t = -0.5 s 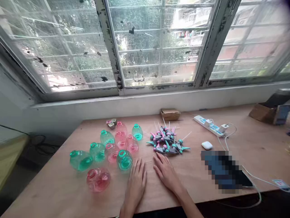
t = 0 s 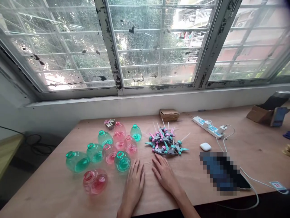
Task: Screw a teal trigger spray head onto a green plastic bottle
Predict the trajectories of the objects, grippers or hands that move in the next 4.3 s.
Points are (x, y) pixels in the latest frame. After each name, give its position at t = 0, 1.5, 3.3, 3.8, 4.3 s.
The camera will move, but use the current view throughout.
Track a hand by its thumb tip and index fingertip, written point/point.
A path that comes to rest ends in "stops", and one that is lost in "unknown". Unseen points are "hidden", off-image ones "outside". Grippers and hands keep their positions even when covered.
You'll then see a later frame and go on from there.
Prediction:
green plastic bottle: (122, 162) (136, 166) (146, 172) (145, 174) (145, 176)
teal and grey trigger spray head: (163, 150) (200, 168) hidden hidden hidden
left hand: (143, 173)/(145, 163) (134, 170)/(127, 161) (139, 171)/(136, 160) unknown
right hand: (155, 167)/(151, 158) (204, 168)/(200, 165) unknown

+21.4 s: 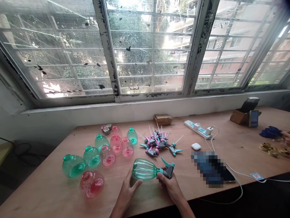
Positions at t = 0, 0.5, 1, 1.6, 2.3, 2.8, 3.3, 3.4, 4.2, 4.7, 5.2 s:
green plastic bottle: (145, 170) (145, 168) (147, 167) (146, 167) (146, 169) (146, 170) (145, 170) (145, 168) (146, 170) (146, 174) (150, 185)
teal and grey trigger spray head: (168, 170) (168, 170) (169, 169) (169, 169) (168, 170) (168, 170) (168, 169) (168, 169) (168, 169) (170, 175) (176, 195)
left hand: (141, 179)/(136, 164) (139, 177)/(136, 164) (139, 177)/(138, 167) (139, 177)/(137, 167) (135, 177)/(133, 166) (134, 174)/(134, 167) (136, 176)/(134, 165) (136, 177)/(136, 167) (137, 177)/(134, 166) (135, 187)/(133, 180) (135, 172)/(141, 170)
right hand: (159, 173)/(161, 171) (158, 172)/(160, 172) (161, 170)/(162, 171) (160, 171)/(162, 171) (159, 172)/(161, 172) (159, 171)/(161, 172) (159, 170)/(160, 173) (159, 170)/(160, 173) (159, 170)/(160, 174) (161, 173)/(163, 189) (164, 193)/(164, 181)

